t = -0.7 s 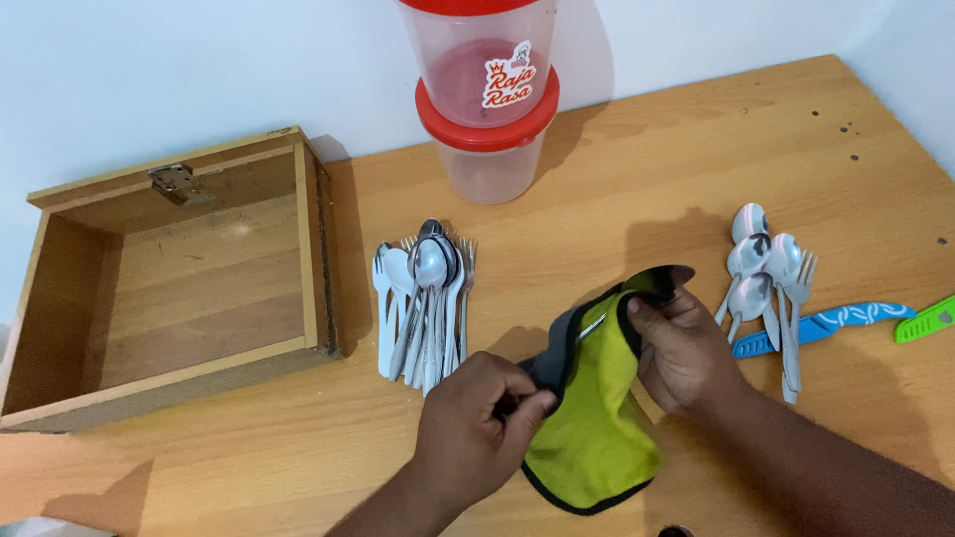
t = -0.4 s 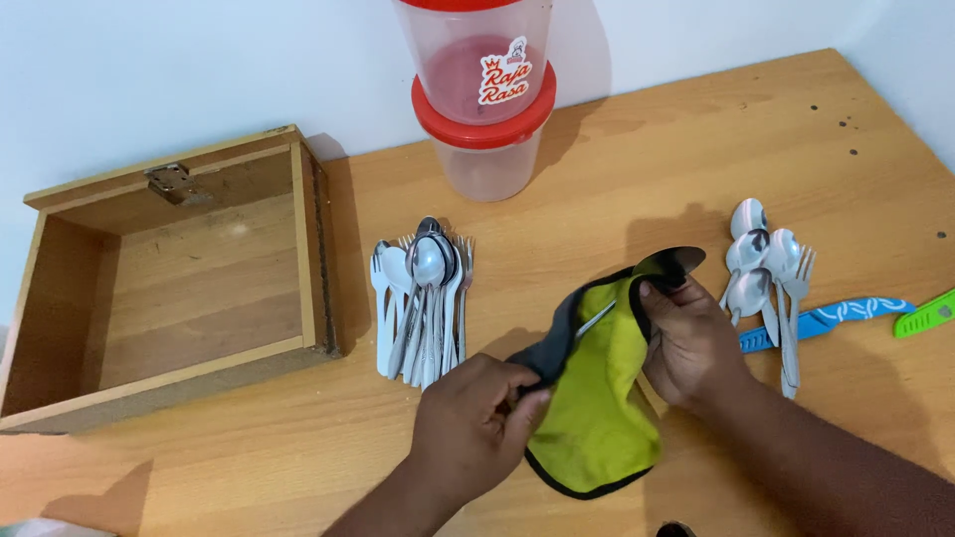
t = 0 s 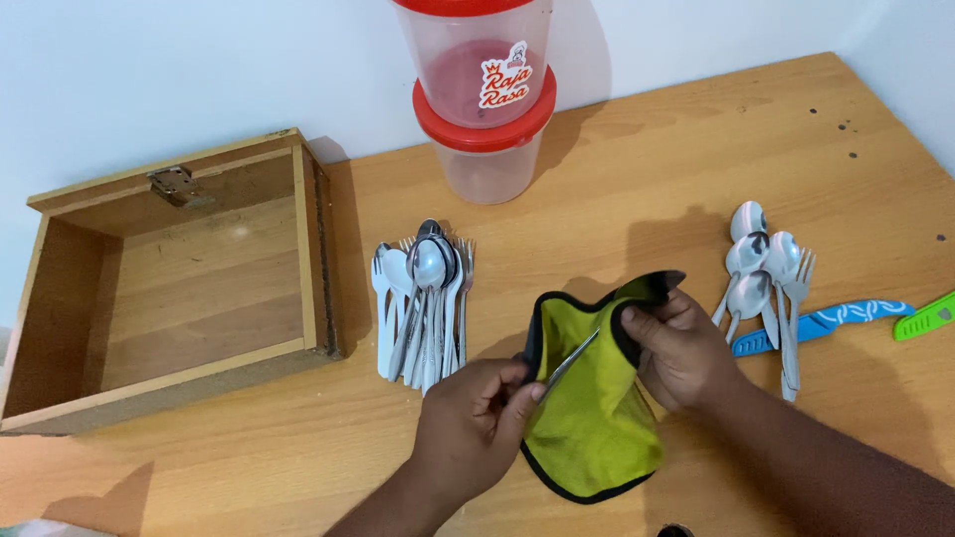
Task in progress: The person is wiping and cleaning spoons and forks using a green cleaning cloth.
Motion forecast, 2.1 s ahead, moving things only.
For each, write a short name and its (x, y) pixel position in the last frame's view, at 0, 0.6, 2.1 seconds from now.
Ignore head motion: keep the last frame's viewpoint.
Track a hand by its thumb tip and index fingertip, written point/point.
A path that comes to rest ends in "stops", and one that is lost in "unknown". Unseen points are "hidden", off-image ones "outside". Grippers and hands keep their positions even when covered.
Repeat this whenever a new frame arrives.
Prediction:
metal spoon: (582, 348) (571, 365) (582, 355)
left hand: (533, 394)/(527, 383) (540, 415)/(540, 402) (546, 411)/(538, 400)
right hand: (628, 320)/(625, 304) (611, 324)/(606, 311) (627, 307)/(623, 299)

